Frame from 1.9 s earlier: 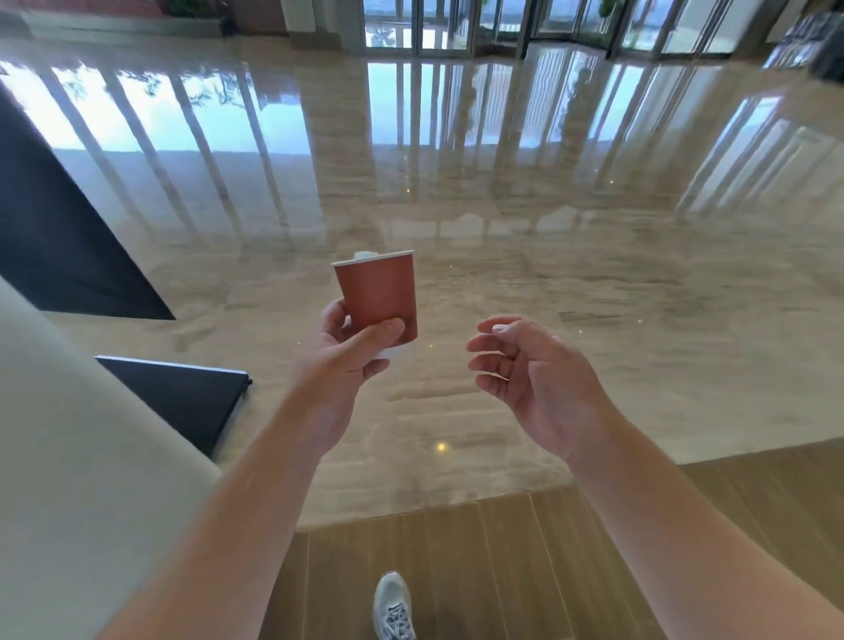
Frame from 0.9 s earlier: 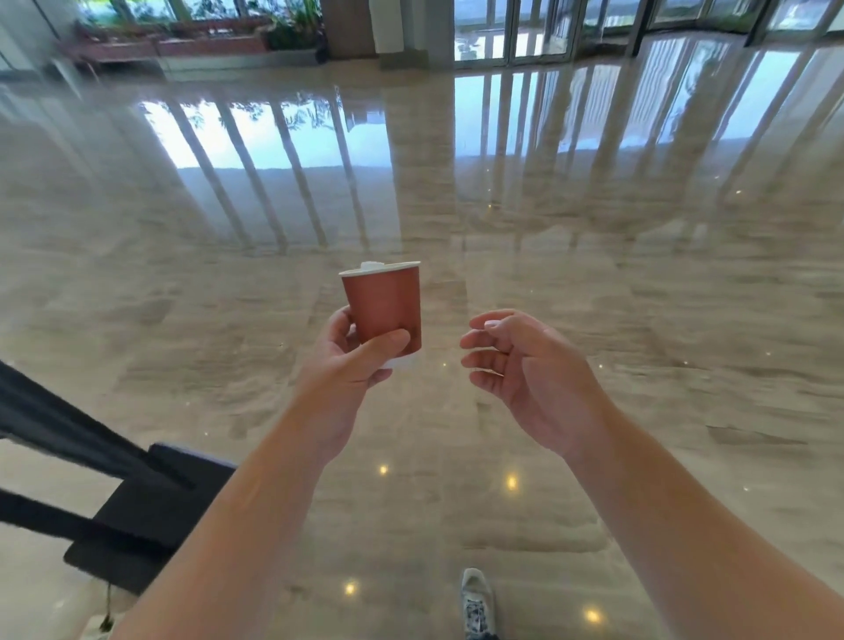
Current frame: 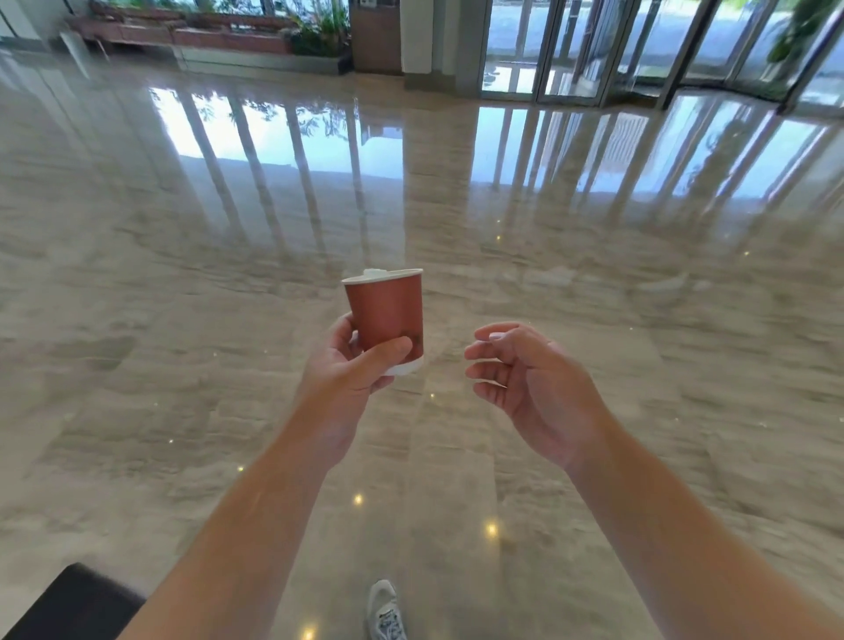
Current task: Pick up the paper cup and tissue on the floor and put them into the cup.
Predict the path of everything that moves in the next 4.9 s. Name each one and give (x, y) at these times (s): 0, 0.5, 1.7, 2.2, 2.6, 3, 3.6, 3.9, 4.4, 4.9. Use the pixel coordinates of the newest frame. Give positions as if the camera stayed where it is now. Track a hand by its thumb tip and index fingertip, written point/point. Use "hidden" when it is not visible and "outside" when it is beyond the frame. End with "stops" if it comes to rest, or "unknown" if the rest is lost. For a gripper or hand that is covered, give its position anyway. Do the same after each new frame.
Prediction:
red paper cup with tissue inside: (388, 318) (327, 180) (372, 89) (348, 54) (348, 51) (360, 34) (362, 32) (349, 25) (342, 23) (350, 14)
left hand: (410, 348)/(394, 313) (337, 193)/(334, 186) (380, 90)/(373, 95) (351, 57)/(349, 58) (351, 53)/(349, 57) (364, 36)/(360, 39) (365, 36)/(362, 34) (352, 28)/(350, 28) (345, 26)/(343, 26) (353, 15)/(350, 17)
right hand: (487, 342)/(477, 335) (388, 198)/(381, 193) (410, 96)/(405, 90) (376, 62)/(372, 58) (371, 60)/(367, 55) (382, 44)/(379, 40) (378, 35)/(375, 31) (363, 26)/(361, 22) (354, 23)/(352, 21) (361, 14)/(359, 15)

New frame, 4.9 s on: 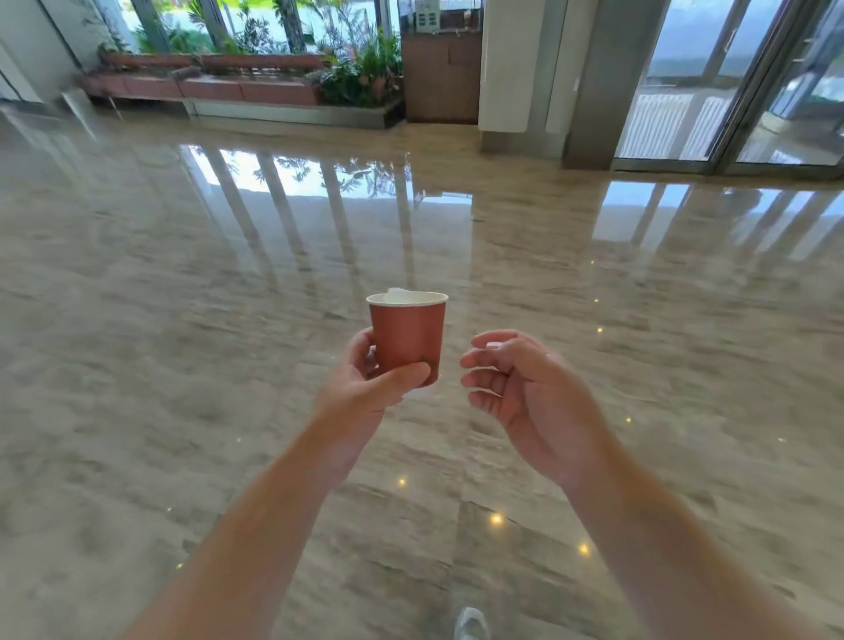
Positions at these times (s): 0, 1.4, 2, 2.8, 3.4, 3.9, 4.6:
red paper cup with tissue inside: (407, 339) (396, 111) (423, 72) (410, 58) (410, 43) (424, 26) (424, 25)
left hand: (430, 381)/(411, 331) (398, 116)/(400, 116) (428, 74)/(424, 76) (414, 59)/(412, 63) (412, 44)/(411, 46) (428, 28)/(425, 29) (426, 26)/(425, 29)
right hand: (485, 351)/(473, 341) (427, 117)/(422, 111) (448, 73)/(445, 74) (432, 55)/(430, 53) (431, 45)/(428, 42) (442, 27)/(439, 25) (441, 27)/(438, 25)

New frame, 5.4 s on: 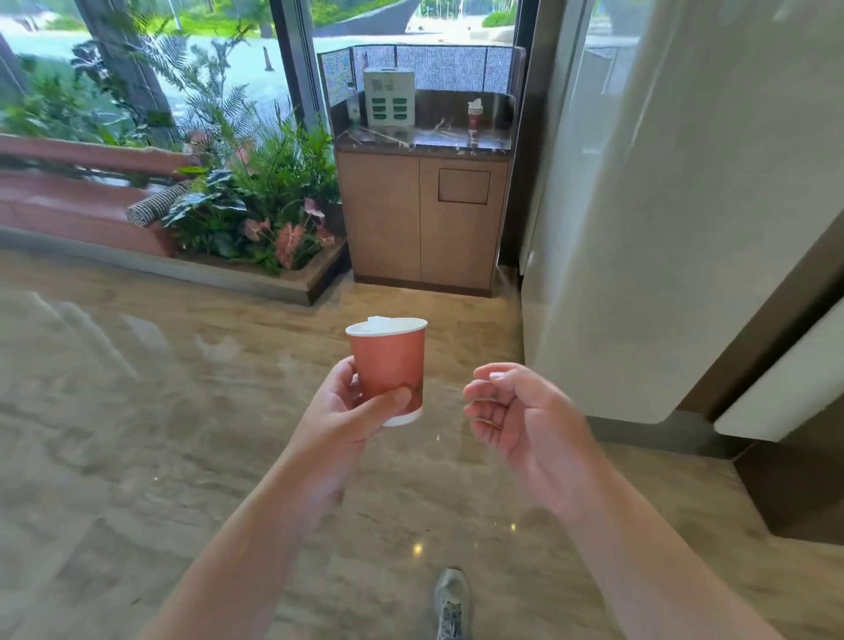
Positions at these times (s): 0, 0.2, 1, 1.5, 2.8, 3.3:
red paper cup with tissue inside: (389, 368) (403, 272) (413, 160) (400, 108) (441, 82) (442, 84)
left hand: (408, 405)/(392, 362) (416, 292)/(403, 272) (421, 165)/(414, 166) (406, 114)/(402, 113) (445, 85)/(441, 84) (445, 87)/(443, 85)
right hand: (490, 382)/(474, 375) (481, 281)/(469, 275) (462, 167)/(454, 162) (435, 109)/(430, 110) (464, 87)/(460, 84) (461, 79)/(458, 77)

